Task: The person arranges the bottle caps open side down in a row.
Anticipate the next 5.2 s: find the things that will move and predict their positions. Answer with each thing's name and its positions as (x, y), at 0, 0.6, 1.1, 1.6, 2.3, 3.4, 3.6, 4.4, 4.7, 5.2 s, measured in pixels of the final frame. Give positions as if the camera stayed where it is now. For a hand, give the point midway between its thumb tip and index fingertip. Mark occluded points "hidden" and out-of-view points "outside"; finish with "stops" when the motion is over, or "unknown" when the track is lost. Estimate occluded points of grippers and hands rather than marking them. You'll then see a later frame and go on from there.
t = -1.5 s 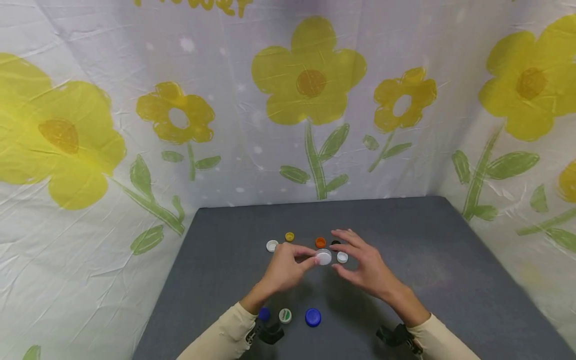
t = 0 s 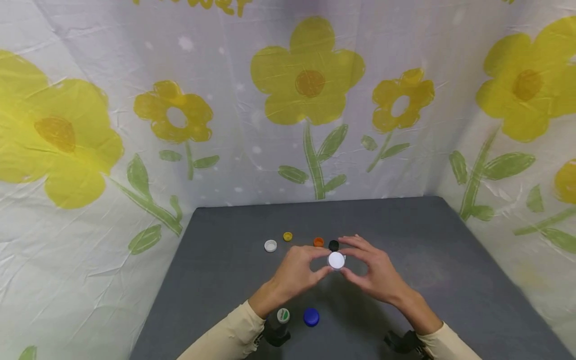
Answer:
large white bottle cap: (337, 260) (341, 285) (343, 303) (341, 311) stops
left hand: (328, 262) (332, 285) (329, 306) (327, 313) (313, 291) (260, 241) (259, 241) (261, 248) (262, 248) (264, 244)
right hand: (334, 262) (340, 285) (341, 302) (339, 310) (332, 280) (285, 242) (278, 242) (270, 247) stops

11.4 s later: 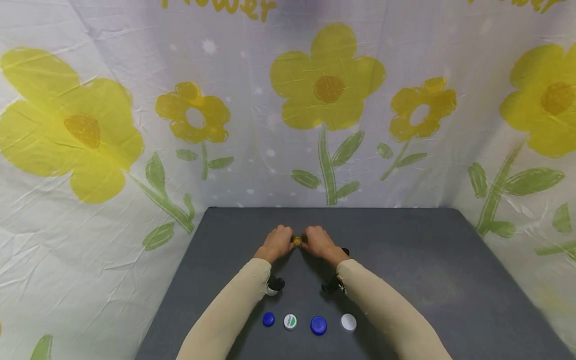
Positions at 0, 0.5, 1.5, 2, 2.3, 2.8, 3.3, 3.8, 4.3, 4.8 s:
yellow bottle cap: (297, 241) (297, 239) (299, 245) (302, 256) (304, 260) (300, 259) (298, 259) (300, 257) (295, 271) (292, 283)
left hand: (289, 243) (289, 240) (291, 247) (294, 255) (295, 260) (294, 260) (291, 257) (291, 257) (289, 272) (283, 285)
right hand: (294, 242) (294, 238) (295, 245) (298, 257) (300, 260) (298, 258) (297, 259) (297, 258) (292, 271) (290, 283)

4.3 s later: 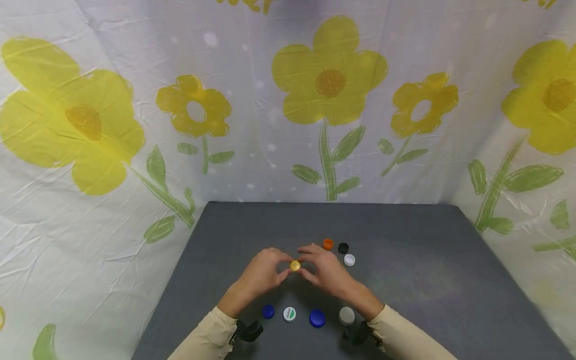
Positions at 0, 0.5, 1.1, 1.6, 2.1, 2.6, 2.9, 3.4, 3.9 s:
yellow bottle cap: (295, 265) (291, 277) (289, 282) stops
left hand: (289, 267) (282, 279) (280, 282) (280, 267) (303, 241) (316, 238) (317, 243) (318, 245) (317, 241)
right hand: (292, 266) (290, 277) (288, 283) (298, 265) (320, 236) (327, 234) (326, 241) (325, 246) (324, 241)

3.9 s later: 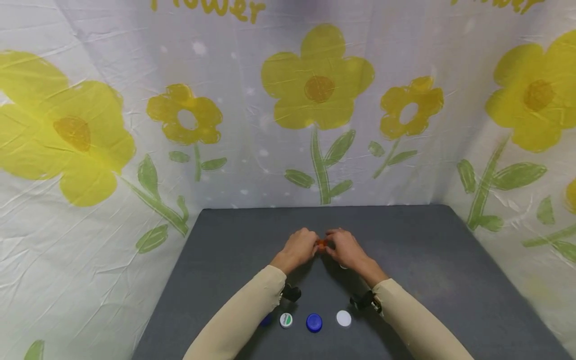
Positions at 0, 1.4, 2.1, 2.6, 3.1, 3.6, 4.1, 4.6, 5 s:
orange bottle cap: (321, 244) (315, 251) (312, 250) (309, 251) (310, 254) (312, 251) (312, 270) (310, 282) (310, 285)
left hand: (312, 244) (308, 253) (303, 251) (301, 252) (303, 255) (305, 252) (304, 270) unknown
right hand: (319, 244) (312, 252) (312, 249) (309, 251) (309, 254) (310, 253) (309, 270) (308, 281) (308, 284)

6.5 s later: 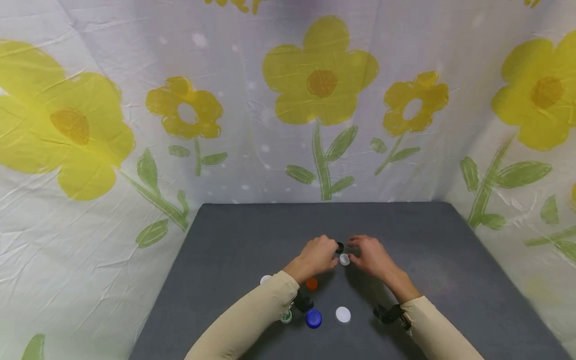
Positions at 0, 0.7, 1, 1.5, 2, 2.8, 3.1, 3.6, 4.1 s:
small white bottle cap: (345, 259) (345, 258) (344, 259) (342, 260) (335, 261) (326, 250) (326, 249) (329, 248) (334, 259)
left hand: (330, 256) (333, 258) (333, 260) (330, 262) (326, 262) (318, 250) (318, 249) (323, 249) (328, 259)
right hand: (343, 250) (343, 258) (341, 259) (339, 260) (332, 262) (323, 251) (322, 250) (326, 250) (331, 259)

